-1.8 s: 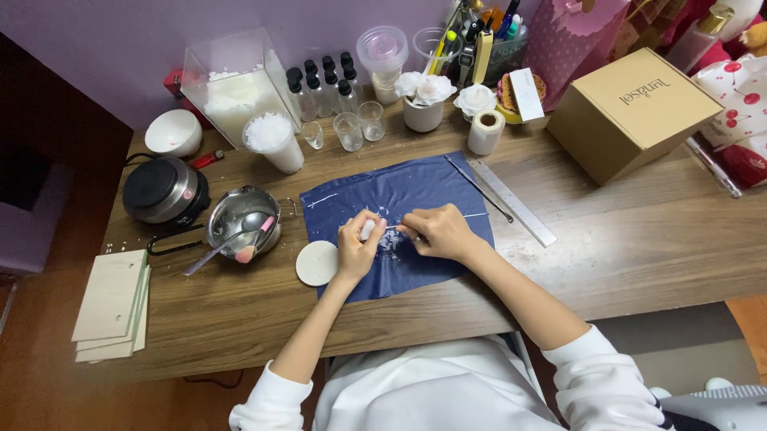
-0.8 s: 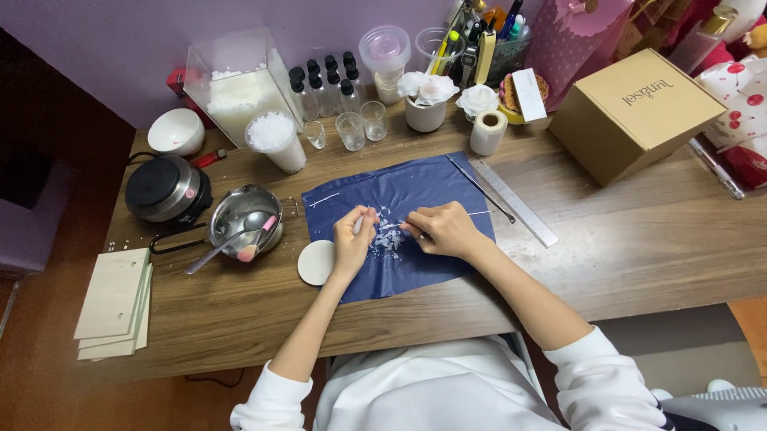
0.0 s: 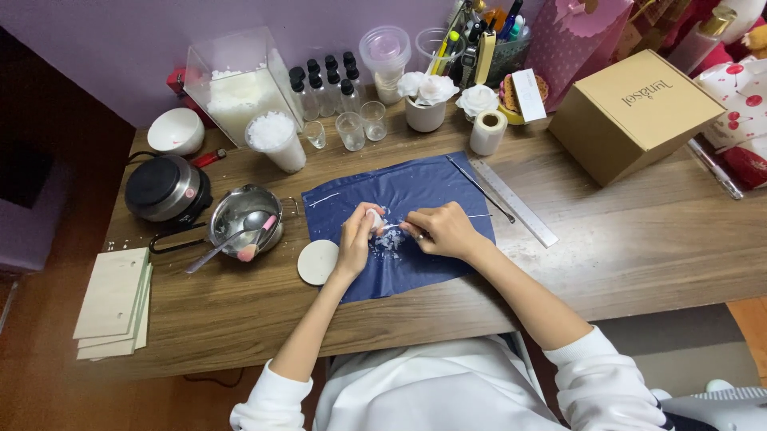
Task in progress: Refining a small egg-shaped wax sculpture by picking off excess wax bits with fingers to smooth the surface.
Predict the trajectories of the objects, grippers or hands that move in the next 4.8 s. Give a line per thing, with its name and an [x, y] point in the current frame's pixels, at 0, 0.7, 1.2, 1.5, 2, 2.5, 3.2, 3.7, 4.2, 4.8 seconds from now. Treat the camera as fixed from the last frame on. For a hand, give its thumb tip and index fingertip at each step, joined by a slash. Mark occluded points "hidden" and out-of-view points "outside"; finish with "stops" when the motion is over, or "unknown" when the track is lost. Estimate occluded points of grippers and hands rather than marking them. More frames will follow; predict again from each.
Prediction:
left hand: [372, 210]/[384, 216] [388, 222]/[392, 209] [399, 230]/[395, 213] [399, 229]/[391, 220] [395, 227]/[390, 223] [392, 226]/[390, 226] [394, 226]/[390, 238] [396, 225]/[379, 245] [389, 217]/[384, 233] [378, 216]/[385, 213]

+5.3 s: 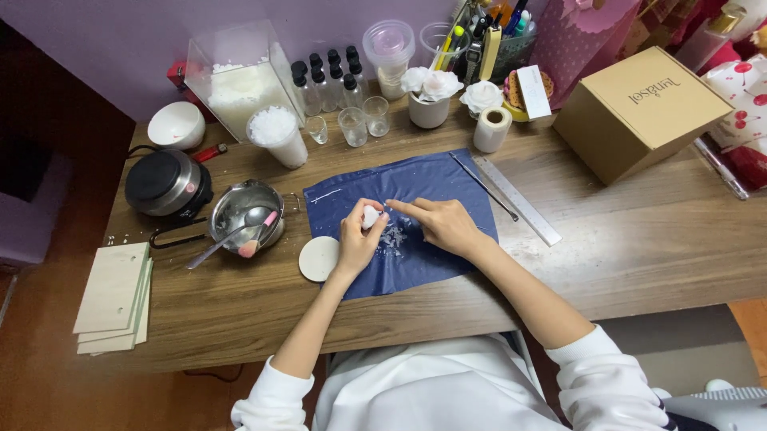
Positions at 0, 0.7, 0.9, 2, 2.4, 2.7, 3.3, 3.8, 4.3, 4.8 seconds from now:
small white wax sculpture: [370, 217] [373, 219] [372, 221] [386, 214] [382, 213] [377, 218] [381, 217] stops
left hand: [385, 215]/[382, 215] [394, 218]/[387, 215] [390, 216]/[388, 218] [396, 221]/[391, 199] [383, 212]/[390, 192] [376, 209]/[390, 204] [393, 215]/[394, 213] [401, 225]/[391, 198] [402, 225]/[394, 216] [401, 225]/[395, 218]
right hand: [425, 216]/[388, 201] [412, 217]/[392, 201] [407, 217]/[398, 209] [409, 214]/[410, 217] [409, 214]/[410, 215] [407, 215]/[409, 216] [406, 218]/[404, 217] [406, 223]/[406, 223] [408, 231]/[407, 235] [403, 236]/[392, 236]

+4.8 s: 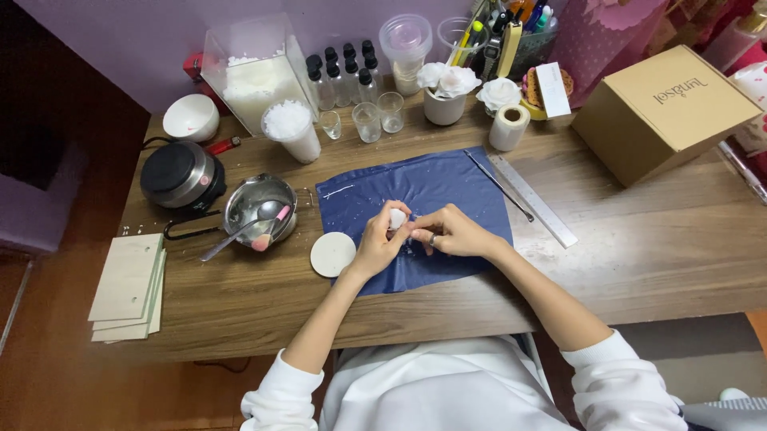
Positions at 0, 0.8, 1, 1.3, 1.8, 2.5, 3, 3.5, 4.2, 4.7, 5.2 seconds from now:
left hand: [413, 223]/[407, 216] [410, 220]/[401, 230] [413, 220]/[400, 231] [411, 219]/[405, 221] [414, 223]/[393, 243] [412, 221]/[393, 239] [407, 222]/[403, 226] [410, 222]/[394, 239] [409, 219]/[403, 221] [410, 225]/[390, 243] [410, 221]/[401, 217]
right hand: [415, 234]/[404, 234] [412, 225]/[410, 224] [413, 224]/[411, 223] [414, 227]/[412, 226] [417, 224]/[413, 227] [416, 225]/[417, 230] [416, 224]/[420, 233] stops

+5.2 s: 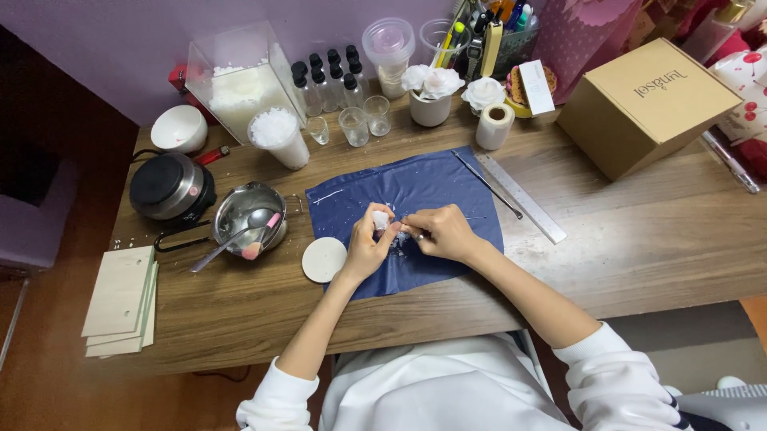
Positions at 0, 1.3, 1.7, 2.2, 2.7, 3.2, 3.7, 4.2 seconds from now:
left hand: [399, 223]/[391, 219] [401, 225]/[377, 248] [399, 218]/[390, 234] [400, 222]/[393, 225] [400, 223]/[380, 242] [403, 223]/[376, 248] [397, 219]/[398, 222] [395, 220]/[393, 223]

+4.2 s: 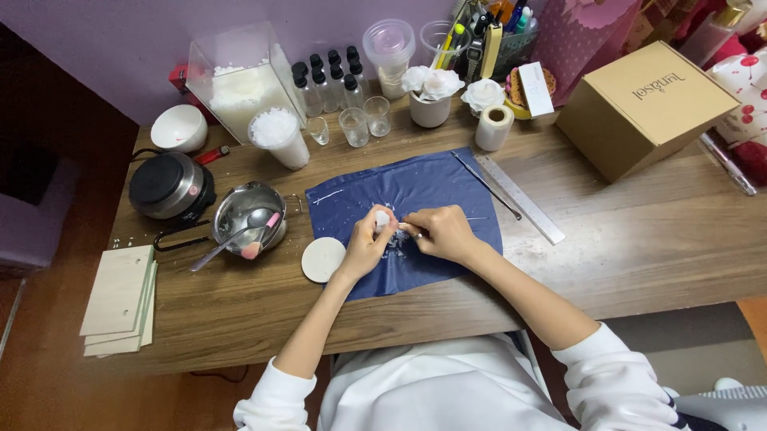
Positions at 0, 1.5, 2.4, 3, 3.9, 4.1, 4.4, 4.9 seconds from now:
left hand: [395, 220]/[393, 224] [398, 223]/[396, 227] [397, 220]/[379, 247] [398, 221]/[386, 239] [400, 218]/[389, 228] stops

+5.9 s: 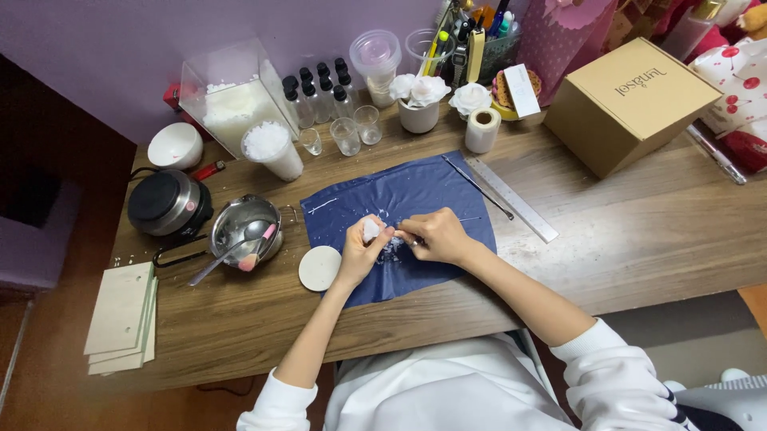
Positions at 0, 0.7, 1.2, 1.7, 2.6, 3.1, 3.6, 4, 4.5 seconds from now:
small white wax sculpture: [370, 230] [371, 230] [372, 231] [371, 231] [376, 229] [375, 231] [386, 236] [381, 233] [377, 237]
left hand: [394, 227]/[385, 242] [392, 226]/[386, 240] [393, 229]/[383, 244] [393, 227]/[385, 247] [395, 227]/[385, 229] [395, 230]/[388, 233] [405, 239]/[397, 242] [400, 232]/[391, 241] [396, 228]/[388, 248]
right hand: [400, 229]/[411, 239] [400, 230]/[410, 238] [400, 231]/[409, 238] [402, 227]/[408, 235] [404, 228]/[414, 236] [398, 232]/[402, 241] [402, 241]/[415, 259] [398, 237]/[407, 249] [398, 232]/[408, 246]

